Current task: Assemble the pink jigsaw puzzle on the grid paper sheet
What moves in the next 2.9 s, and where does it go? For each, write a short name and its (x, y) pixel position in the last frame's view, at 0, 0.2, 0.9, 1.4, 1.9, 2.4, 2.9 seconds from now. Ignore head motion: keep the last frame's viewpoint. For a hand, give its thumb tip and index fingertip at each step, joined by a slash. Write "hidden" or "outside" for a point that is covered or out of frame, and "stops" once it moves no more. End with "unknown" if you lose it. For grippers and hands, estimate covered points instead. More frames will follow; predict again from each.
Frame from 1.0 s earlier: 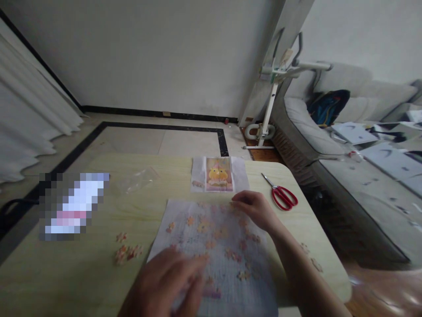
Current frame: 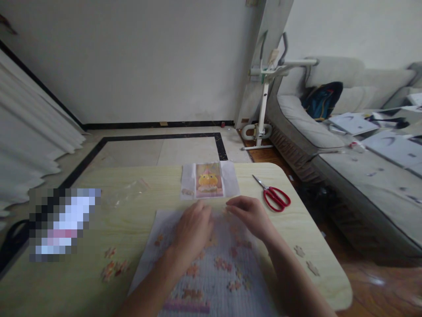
pale yellow-pink puzzle piece: hidden hidden (227, 214) (227, 214) (222, 207) (204, 201) (204, 204)
left hand: (209, 218)/(211, 217) (210, 217)/(212, 219) (158, 217)/(160, 214) (143, 240)/(150, 236) (133, 292)/(146, 277) (137, 313)/(151, 296) (136, 315)/(149, 295)
right hand: (227, 207)/(226, 208) (228, 207)/(227, 208) (228, 207)/(228, 206) (226, 209)/(226, 207) (222, 205)/(222, 205) (206, 200)/(203, 202) (211, 198)/(209, 196)

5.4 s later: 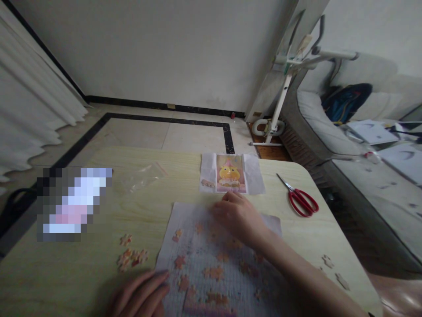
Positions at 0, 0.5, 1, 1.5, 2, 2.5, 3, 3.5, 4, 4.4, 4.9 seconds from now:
orange-pink puzzle piece: (177, 235) (177, 235) (177, 235) (177, 235) (179, 231) (237, 217) (233, 213) (233, 213) (216, 200) (217, 199) (220, 200)
right hand: (218, 211)/(218, 217) (235, 210)/(229, 206) (239, 214)/(235, 215) (246, 209)/(242, 209) (249, 209)/(244, 209) (244, 227)/(240, 215) (237, 231)/(231, 225) (239, 223)/(235, 218) (239, 207)/(234, 200) (231, 202)/(230, 207) (229, 203)/(225, 203)

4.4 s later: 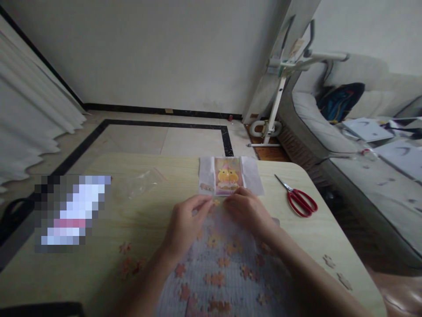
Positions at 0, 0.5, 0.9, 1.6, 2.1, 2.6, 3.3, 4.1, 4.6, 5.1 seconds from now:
pale yellow-pink puzzle piece: (224, 203) (224, 204) (224, 205) (223, 208) (222, 206) (220, 203) (221, 210) (225, 211) (227, 209) (254, 192)
orange-pink puzzle piece: (216, 203) (218, 203) (219, 204) (219, 207) (218, 204) (214, 202) (217, 208) (219, 210) (218, 208) (191, 217)
left hand: (210, 202)/(213, 201) (212, 204)/(215, 201) (213, 205)/(216, 202) (214, 205)/(217, 203) (213, 202)/(216, 202) (208, 202)/(211, 202) (214, 206)/(217, 205) (214, 208)/(217, 206) (212, 205)/(214, 205) (190, 215)/(189, 214)
right hand: (230, 204)/(228, 210) (227, 207)/(224, 206) (228, 207)/(223, 206) (228, 207)/(223, 209) (228, 208)/(225, 207) (225, 209)/(222, 201) (221, 214)/(223, 213) (227, 211)/(227, 212) (233, 208)/(233, 208) (255, 192)/(255, 192)

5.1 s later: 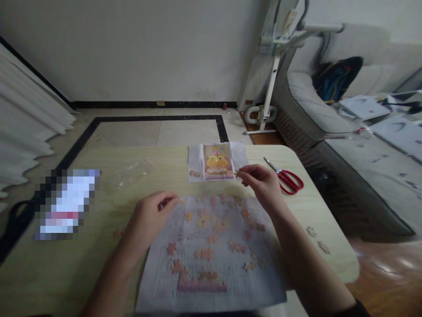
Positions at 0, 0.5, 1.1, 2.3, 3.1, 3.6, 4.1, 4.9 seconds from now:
pale yellow-pink puzzle piece: (238, 173) (243, 170) (241, 172) (243, 171) (237, 176) (245, 170) (417, 248) hidden
left hand: (177, 199)/(178, 199) (175, 205)/(175, 201) (245, 213)/(246, 220) unknown
right hand: (239, 173)/(240, 173) (245, 170)/(244, 172) (243, 171)/(240, 171) (245, 170)/(246, 167) (237, 174)/(240, 173) (249, 168)/(251, 166) outside unknown

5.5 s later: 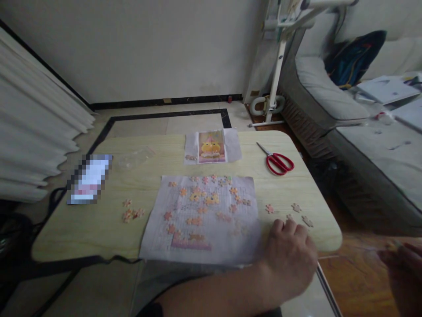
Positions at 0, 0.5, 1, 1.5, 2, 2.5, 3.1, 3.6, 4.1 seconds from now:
pale yellow-pink puzzle piece: hidden (358, 238) (345, 234) (336, 231) (318, 227) (301, 219) (239, 205) (234, 204) (229, 214)
pink puzzle piece: (247, 202) (247, 202) (247, 202) (247, 202) (247, 196) (248, 197) (231, 203) (227, 204) (222, 212)
left hand: (310, 248)/(304, 244) (271, 301)/(266, 303) (241, 267)/(248, 250) (248, 273)/(255, 257) (243, 201)/(247, 205) (248, 201)/(250, 198) (228, 198)/(227, 200) (224, 198)/(221, 200) (215, 206)/(215, 208)

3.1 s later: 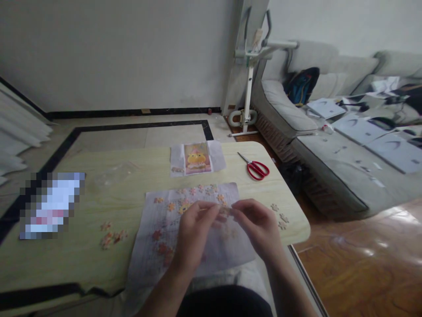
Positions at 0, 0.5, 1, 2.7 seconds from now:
pale yellow-pink puzzle piece: (229, 211) (224, 211) (221, 221) (233, 212)
pink puzzle piece: (222, 210) (218, 211) (213, 220) (145, 217)
left hand: (219, 205)/(218, 208) (215, 206)/(213, 209) (207, 215)/(207, 217) (64, 254)/(75, 233)
right hand: (233, 211)/(233, 211) (228, 210)/(228, 211) (229, 219)/(229, 218) (235, 214)/(237, 210)

